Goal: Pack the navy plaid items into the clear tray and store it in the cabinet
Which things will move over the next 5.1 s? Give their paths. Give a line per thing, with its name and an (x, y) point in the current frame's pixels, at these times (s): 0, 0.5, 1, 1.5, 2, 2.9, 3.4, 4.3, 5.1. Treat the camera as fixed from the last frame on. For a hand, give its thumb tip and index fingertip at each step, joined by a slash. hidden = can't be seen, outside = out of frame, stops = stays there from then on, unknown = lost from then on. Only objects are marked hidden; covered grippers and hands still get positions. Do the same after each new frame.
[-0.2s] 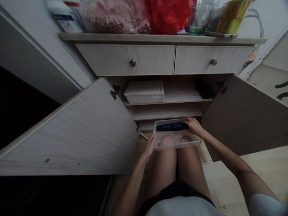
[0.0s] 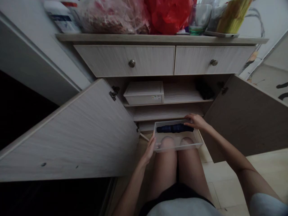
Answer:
dark navy and white plaid folded umbrella: (203, 91) (201, 88) (200, 90) (187, 108) (177, 135) (178, 133) stops
blue plaid folded umbrella: hidden hidden hidden (206, 88) (206, 88) (206, 88) (205, 89) (190, 108) (177, 140)
right hand: (185, 123)/(184, 119) (202, 97)/(205, 93) (199, 97)/(206, 92) (198, 116)/(196, 109) (192, 135)/(185, 130) (196, 105)/(197, 101) (204, 93)/(208, 93) (199, 116)/(197, 110) (190, 141)/(185, 135)

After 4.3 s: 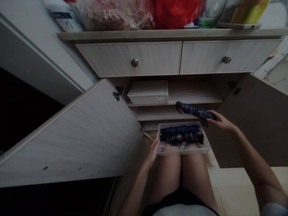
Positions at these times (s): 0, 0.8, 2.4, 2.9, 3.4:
blue plaid folded umbrella: (197, 112) (181, 145) (186, 146) stops
white plastic drawer case: (149, 93) (149, 93) hidden (151, 98) (151, 103)
right hand: (206, 119)/(204, 113) (196, 147)/(191, 139) (205, 132)/(197, 131) (204, 132)/(198, 132) (206, 135)/(202, 133)

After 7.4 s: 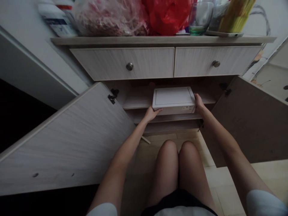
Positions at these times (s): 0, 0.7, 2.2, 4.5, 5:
white plastic drawer case: (174, 100) (172, 98) (171, 89) (173, 91) (173, 91)
light wood cabinet door: (80, 143) (80, 143) (80, 143) (89, 143) (132, 119)
light wood cabinet door: (249, 121) (249, 121) (249, 121) (248, 123) (230, 119)
left hand: (163, 110)/(160, 106) (165, 106)/(158, 98) (161, 94)/(163, 88) (62, 179)/(54, 176) (141, 142)/(138, 138)
right hand: (193, 91)/(190, 95) (185, 97)/(185, 93) (181, 90)/(178, 88) (285, 149)/(280, 145) (239, 145)/(238, 143)

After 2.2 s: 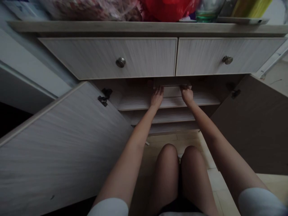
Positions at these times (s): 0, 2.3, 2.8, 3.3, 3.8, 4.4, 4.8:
light wood cabinet door: (70, 153) (76, 154) (127, 125) (137, 120) (140, 115) (139, 111) (139, 111)
light wood cabinet door: (255, 125) (259, 129) (239, 125) (214, 113) (207, 109) stops
left hand: (160, 94)/(163, 87) (31, 212)/(18, 211) (137, 156)/(134, 150) (163, 128)/(161, 123) (170, 109)/(169, 106) (171, 100)/(171, 98) (172, 99)/(171, 97)
right hand: (183, 90)/(180, 87) outside (254, 159)/(249, 154) (201, 129)/(201, 128) (183, 107)/(184, 110) (179, 101)/(180, 103) (179, 99)/(179, 101)

